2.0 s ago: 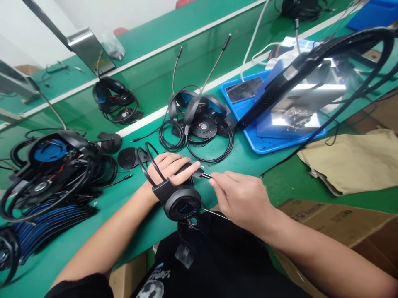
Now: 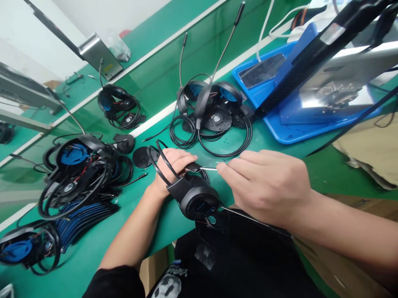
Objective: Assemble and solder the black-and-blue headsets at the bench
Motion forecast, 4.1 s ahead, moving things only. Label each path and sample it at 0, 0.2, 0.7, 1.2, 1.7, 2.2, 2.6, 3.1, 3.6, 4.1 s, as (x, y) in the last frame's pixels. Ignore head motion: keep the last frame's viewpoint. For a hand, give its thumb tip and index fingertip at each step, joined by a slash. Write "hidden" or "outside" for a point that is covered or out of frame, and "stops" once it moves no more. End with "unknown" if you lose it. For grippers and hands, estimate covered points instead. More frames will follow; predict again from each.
metal tweezers: (211, 169) (212, 166) (210, 165) (210, 168) (211, 169) (210, 169) (209, 171) (210, 169) (217, 179) (216, 172)
left hand: (191, 170)/(198, 161) (190, 169)/(196, 159) (183, 162)/(189, 160) (182, 164)/(188, 160) (185, 168)/(191, 164) stops
right hand: (228, 175)/(232, 184) (229, 172)/(228, 175) (223, 174)/(223, 172) (224, 177)/(223, 175) (229, 176)/(226, 180) (227, 176)/(226, 178) (225, 180)/(224, 182) (233, 172)/(232, 187) (237, 175)/(231, 182) (232, 173)/(228, 177)

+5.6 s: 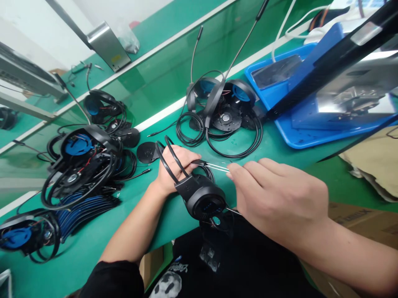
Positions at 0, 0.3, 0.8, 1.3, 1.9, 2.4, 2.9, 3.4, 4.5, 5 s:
black headset with microphone: (198, 195) (198, 195) (198, 194) (198, 194) (197, 193) (215, 183) (197, 158) (202, 162) (215, 182) (219, 179)
metal tweezers: (221, 168) (221, 167) (224, 170) (226, 176) (238, 169) (149, 101) hidden hidden hidden hidden
black-and-blue headset with open earcups: (104, 108) (104, 108) (104, 108) (104, 108) (104, 108) (104, 108) (104, 108) (102, 80) hidden hidden
left hand: (199, 164)/(202, 163) (200, 167)/(203, 163) (198, 171)/(203, 165) (200, 171)/(204, 167) (194, 166)/(199, 162) (210, 167)/(209, 162) (211, 164)/(211, 165) (212, 165)/(211, 160) (208, 165)/(208, 162) (208, 164)/(209, 161)
right hand: (237, 176)/(237, 183) (243, 173)/(239, 184) (238, 171)/(235, 181) (240, 177)/(236, 185) (247, 174)/(239, 172) (151, 117)/(158, 118) (114, 136)/(116, 130) (109, 100)/(114, 94) unknown

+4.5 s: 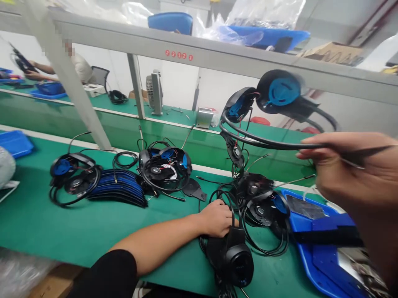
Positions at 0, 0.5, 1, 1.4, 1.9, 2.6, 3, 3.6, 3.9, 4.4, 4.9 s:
metal tweezers: hidden hidden (172, 195) (204, 189) (267, 256) (250, 236) (248, 235) (246, 231) stops
left hand: (233, 231)/(233, 229) (232, 231)/(232, 229) (234, 232)/(235, 232) (230, 229)/(231, 231) (235, 221)/(236, 223) (238, 224)/(235, 224) (238, 223)/(235, 224) (238, 224)/(236, 224) (239, 224)/(237, 223) (244, 227)/(236, 224) (240, 226)/(235, 224)

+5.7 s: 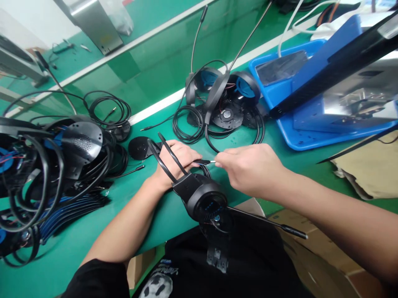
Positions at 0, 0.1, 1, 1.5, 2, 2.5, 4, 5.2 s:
metal tweezers: (212, 161) (213, 162) (214, 160) (212, 158) (210, 157) (207, 159) (209, 163) (249, 180)
left hand: (202, 165)/(202, 160) (203, 166)/(202, 161) (197, 162)/(198, 157) (197, 160)/(197, 156) (197, 160)/(197, 157) (196, 160)/(198, 158) (200, 166)/(202, 162) (202, 179)/(203, 168)
right hand: (223, 163)/(225, 170) (223, 164)/(224, 170) (229, 160)/(226, 165) (229, 161)/(227, 164) (223, 160)/(220, 161) (219, 160)/(218, 163) (217, 164)/(210, 170) (195, 180)/(207, 182)

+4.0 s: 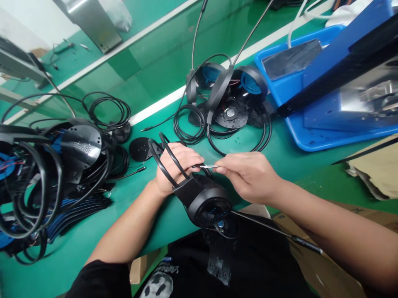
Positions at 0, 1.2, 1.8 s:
metal tweezers: (211, 166) (254, 183) (254, 183)
left hand: (201, 170)/(204, 166) (203, 185)/(205, 173) (189, 175)/(197, 173)
right hand: (219, 168)/(213, 174) (195, 187)/(209, 187) (214, 194)/(216, 179)

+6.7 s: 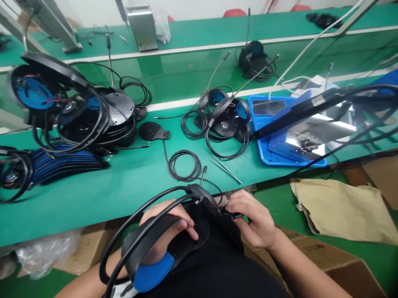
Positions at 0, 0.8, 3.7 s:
left hand: (189, 221)/(193, 230) (206, 275)/(213, 270) unknown
right hand: (235, 217)/(226, 213) (222, 224)/(212, 212) unknown

